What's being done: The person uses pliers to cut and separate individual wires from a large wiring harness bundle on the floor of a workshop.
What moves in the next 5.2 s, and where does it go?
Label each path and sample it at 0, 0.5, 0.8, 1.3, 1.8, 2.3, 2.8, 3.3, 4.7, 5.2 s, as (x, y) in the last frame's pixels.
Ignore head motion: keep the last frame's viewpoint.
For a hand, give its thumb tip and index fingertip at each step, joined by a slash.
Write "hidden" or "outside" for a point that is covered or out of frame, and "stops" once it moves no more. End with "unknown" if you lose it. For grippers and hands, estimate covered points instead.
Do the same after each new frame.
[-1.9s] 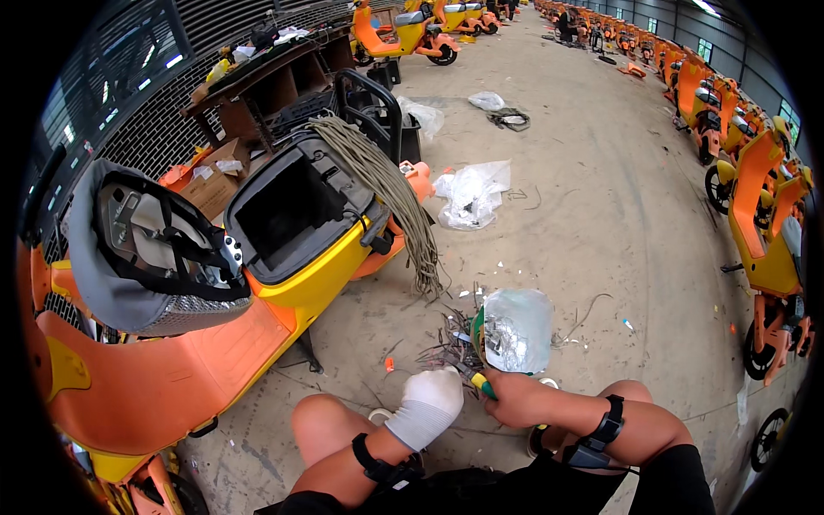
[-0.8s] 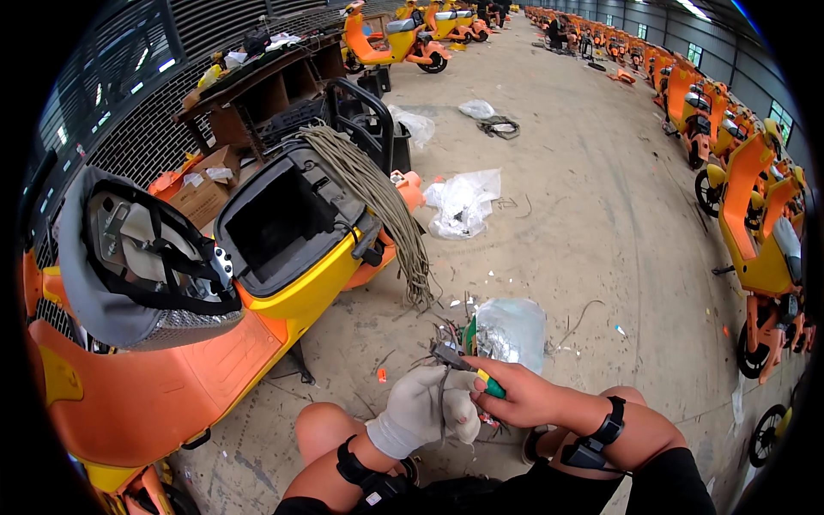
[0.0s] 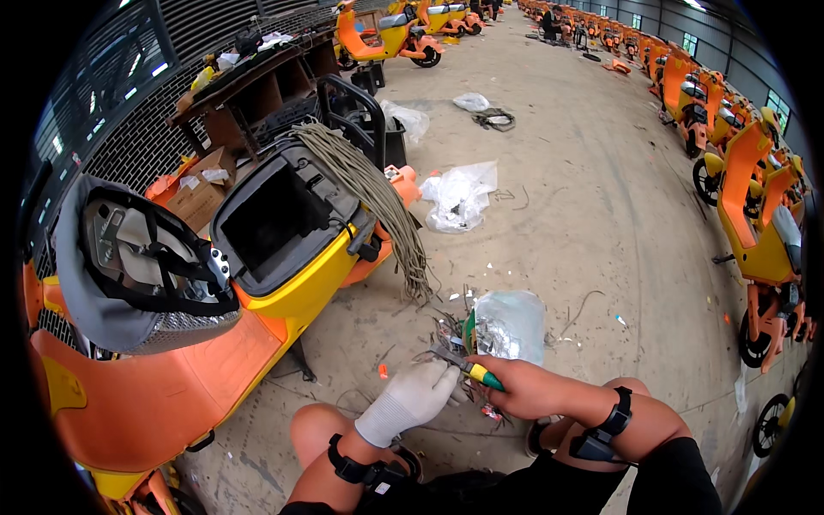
pliers with green and yellow handles: (472, 370) (471, 375) (468, 366) (494, 353) (478, 373) stops
short gray wire piece: (431, 357) hidden hidden hidden (440, 388) (440, 400) hidden hidden (428, 409) hidden
left hand: (456, 378)/(449, 383) (449, 379)/(439, 384) (449, 369)/(441, 376) (450, 369)/(473, 373) (431, 366)/(472, 395) (429, 370)/(468, 393) (454, 371)/(473, 383) (454, 376)/(445, 377) (447, 379)/(472, 395) (453, 378)/(444, 381)
right hand: (494, 396)/(470, 361) (488, 400)/(474, 368) (488, 393)/(473, 359) (494, 381)/(481, 338) (496, 397)/(465, 358) (492, 397)/(456, 356) (493, 394)/(466, 356) (496, 395)/(482, 364) (492, 393)/(467, 358) (493, 397)/(483, 372)

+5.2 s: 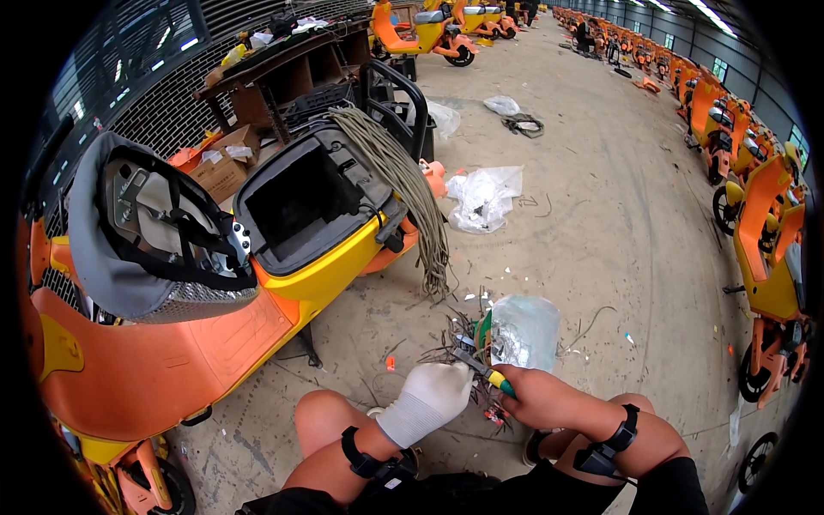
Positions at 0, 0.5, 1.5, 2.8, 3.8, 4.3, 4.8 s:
left hand: (467, 378)/(457, 380) (461, 386)/(454, 388) (473, 365)/(485, 385) (467, 370)/(501, 397) (464, 363)/(486, 394) (465, 362)/(496, 386) (464, 382)/(453, 385)
right hand: (505, 399)/(497, 374) (501, 408)/(504, 391) (504, 389)/(484, 354) (502, 394)/(482, 359) (493, 392)/(478, 360) (493, 387)/(485, 356) (501, 399)/(497, 374)

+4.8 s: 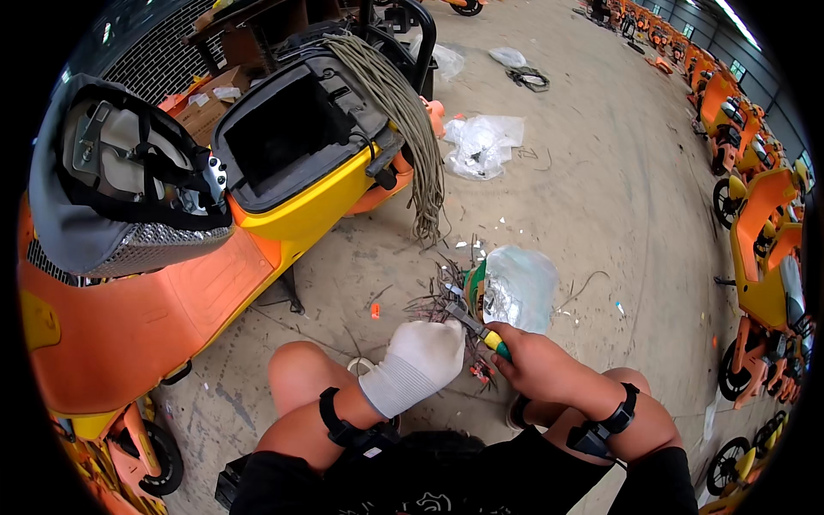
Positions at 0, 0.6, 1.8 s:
pliers with green and yellow handles: (488, 336) (501, 322) (488, 335)
left hand: (456, 338)/(444, 340) (464, 312)/(487, 338) (455, 336)/(445, 338)
right hand: (496, 359)/(492, 331) (500, 347)/(492, 314) (494, 359)/(490, 332)

